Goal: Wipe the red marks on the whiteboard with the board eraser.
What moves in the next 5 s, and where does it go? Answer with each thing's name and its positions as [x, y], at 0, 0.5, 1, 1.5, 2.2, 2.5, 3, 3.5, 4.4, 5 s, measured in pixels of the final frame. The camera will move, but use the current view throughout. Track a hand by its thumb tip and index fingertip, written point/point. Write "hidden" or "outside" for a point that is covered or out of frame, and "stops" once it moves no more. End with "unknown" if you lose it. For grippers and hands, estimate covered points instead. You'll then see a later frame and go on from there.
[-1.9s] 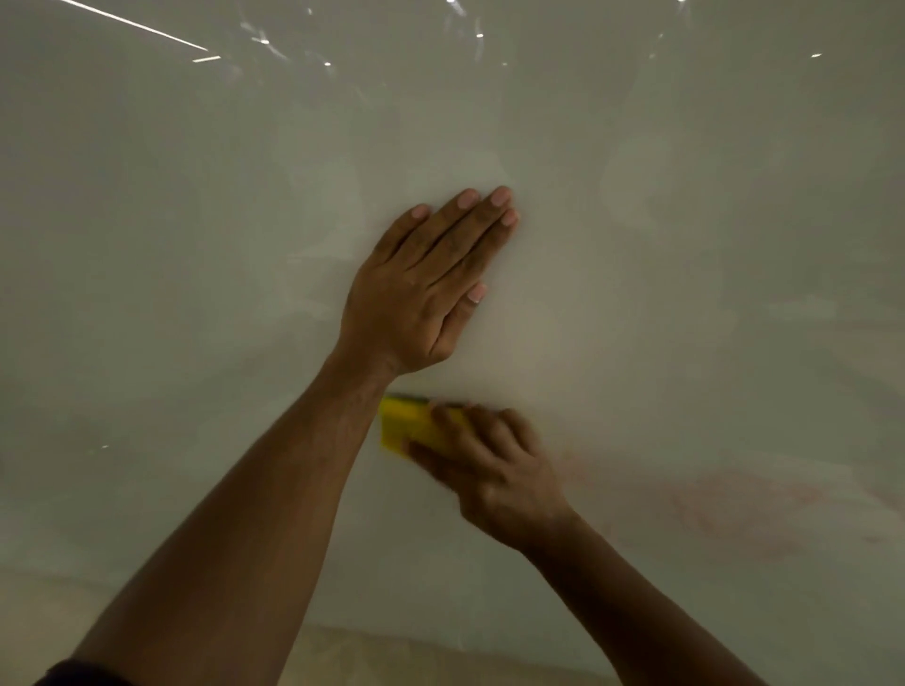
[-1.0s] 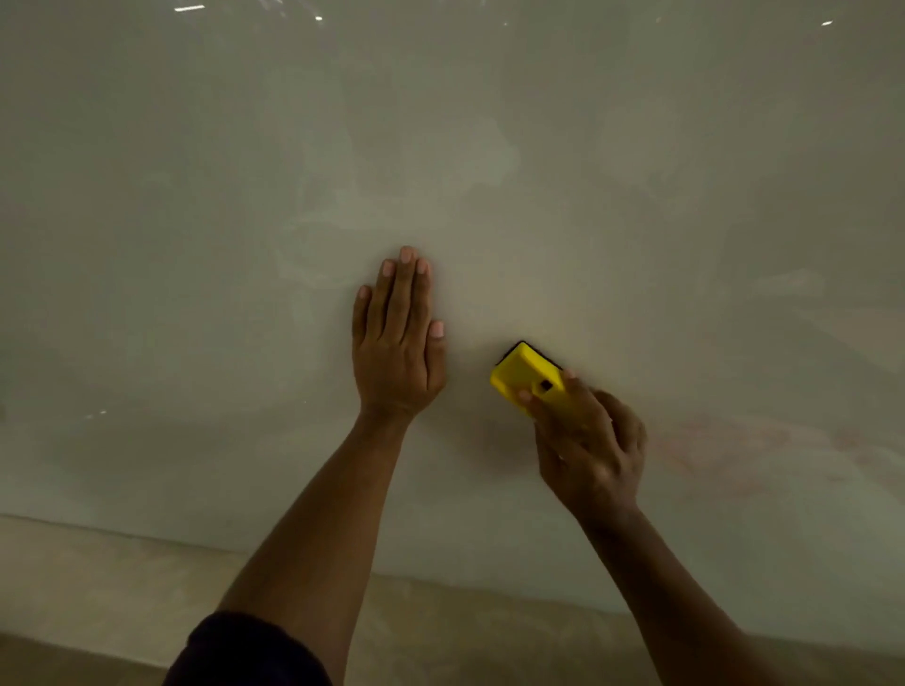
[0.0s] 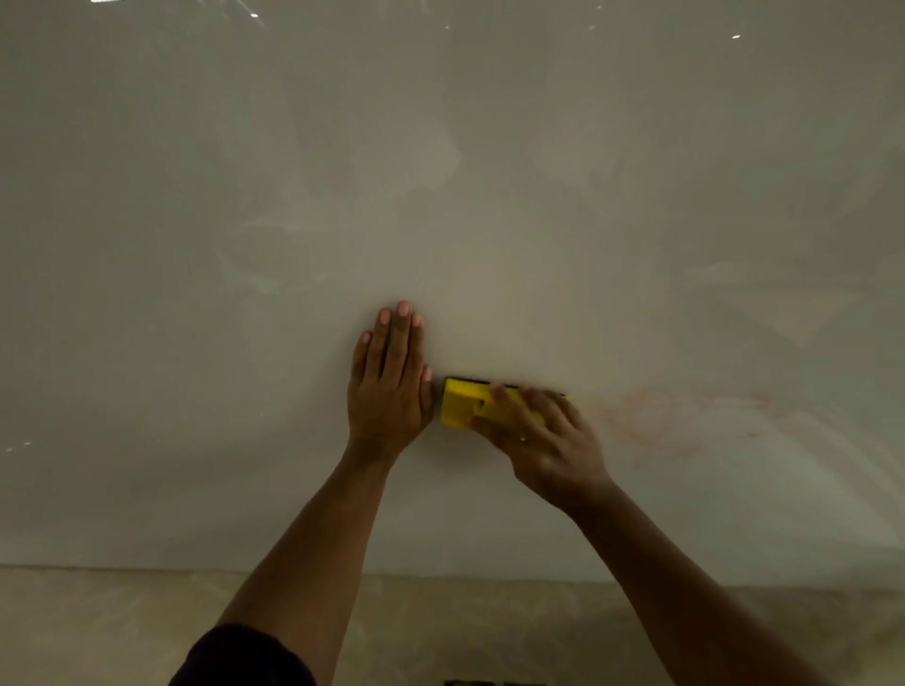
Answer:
yellow board eraser: [502, 407] [572, 344] [610, 402] [682, 412] [762, 432] [743, 426] [804, 436] [745, 442] [898, 468] [705, 461]
left hand: [416, 361]/[401, 310] [453, 339]/[453, 282] [498, 329]/[500, 270] [609, 309]/[627, 247] [664, 322]/[701, 263] stops
right hand: [523, 407]/[495, 387] [560, 369]/[572, 321] [623, 415]/[661, 376] [661, 429]/[706, 401] [734, 447]/[774, 436] [726, 443]/[772, 427] [763, 436]/[826, 432] [729, 458]/[770, 437] [859, 461]/outside [686, 475]/[714, 467]

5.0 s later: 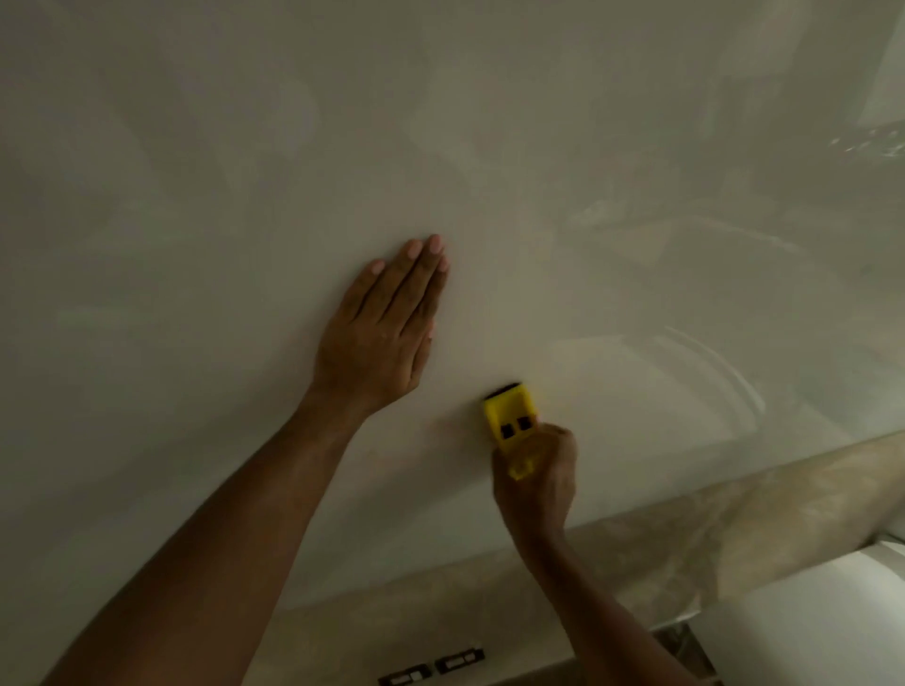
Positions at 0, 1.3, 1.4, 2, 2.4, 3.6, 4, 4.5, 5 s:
yellow board eraser: [516, 430] [363, 460] [347, 484] [333, 443] [248, 478] [380, 441] [392, 490] [391, 273] [100, 97]
left hand: [425, 311]/[433, 247] [317, 338]/[353, 294] [316, 338]/[351, 294] [281, 351]/[308, 303] [230, 377]/[246, 324] [229, 382]/[240, 327] [232, 387]/[239, 331] [264, 323]/[264, 250] [298, 324]/[288, 279]
right hand: [503, 447]/[523, 435] [365, 481]/[368, 449] [367, 489]/[347, 461] [336, 463]/[294, 444] [249, 499]/[210, 489] [381, 460]/[362, 443] [412, 494]/[378, 483] [402, 291]/[379, 257] [151, 182]/[41, 118]

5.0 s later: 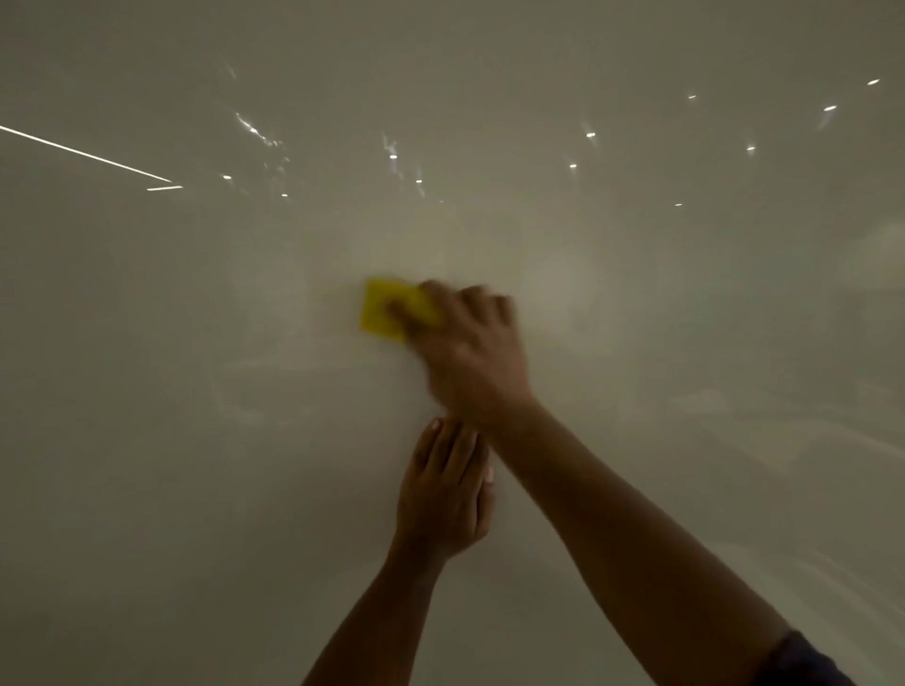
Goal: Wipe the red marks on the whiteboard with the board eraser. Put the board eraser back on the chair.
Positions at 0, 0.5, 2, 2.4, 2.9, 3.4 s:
yellow board eraser: [421, 313] [567, 373] outside outside outside outside
left hand: [476, 472]/[474, 433] [477, 484]/[471, 433] outside outside outside outside
right hand: [426, 360]/[390, 322] [570, 396]/[563, 354] outside outside outside outside

